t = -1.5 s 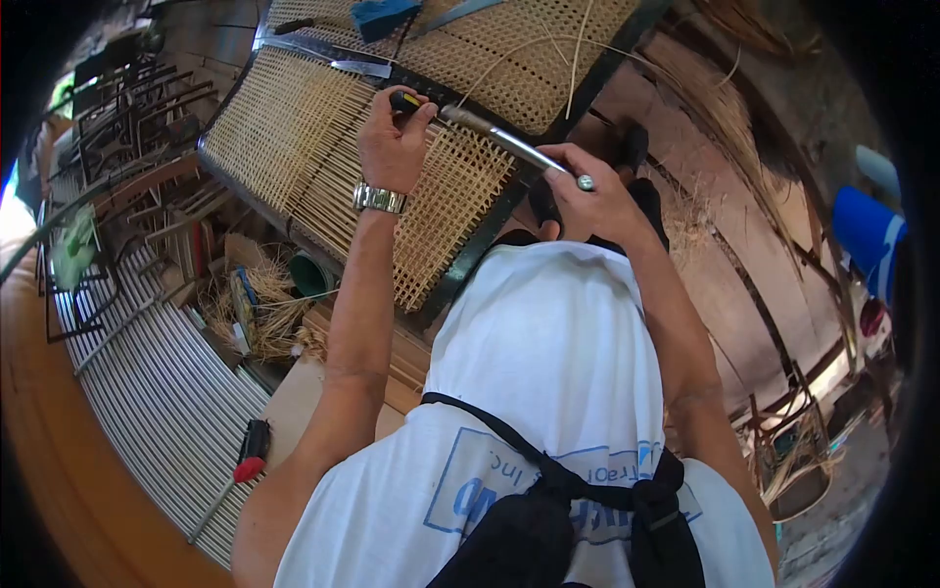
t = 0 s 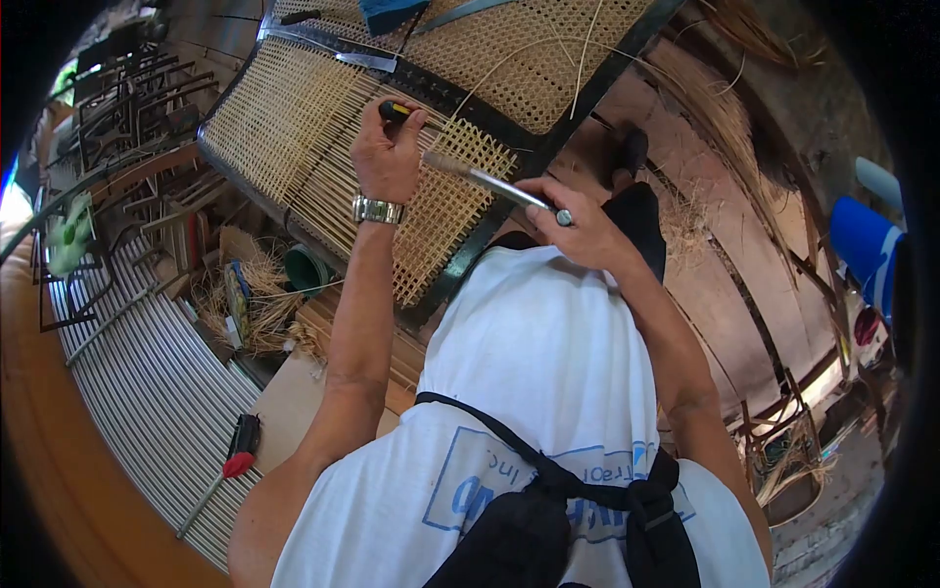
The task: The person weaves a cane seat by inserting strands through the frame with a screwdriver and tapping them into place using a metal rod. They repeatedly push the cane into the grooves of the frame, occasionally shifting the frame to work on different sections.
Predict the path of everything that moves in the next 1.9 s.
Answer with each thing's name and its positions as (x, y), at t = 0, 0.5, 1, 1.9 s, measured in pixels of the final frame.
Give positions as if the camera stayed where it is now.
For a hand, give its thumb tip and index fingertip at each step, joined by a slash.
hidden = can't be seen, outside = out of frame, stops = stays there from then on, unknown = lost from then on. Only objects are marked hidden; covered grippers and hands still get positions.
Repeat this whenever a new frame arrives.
silver metal rod: (496, 185) (485, 195) (526, 201) (546, 159)
right hand: (532, 209)/(521, 188) (521, 215)/(508, 195) (560, 228)/(548, 204) (572, 195)/(566, 176)

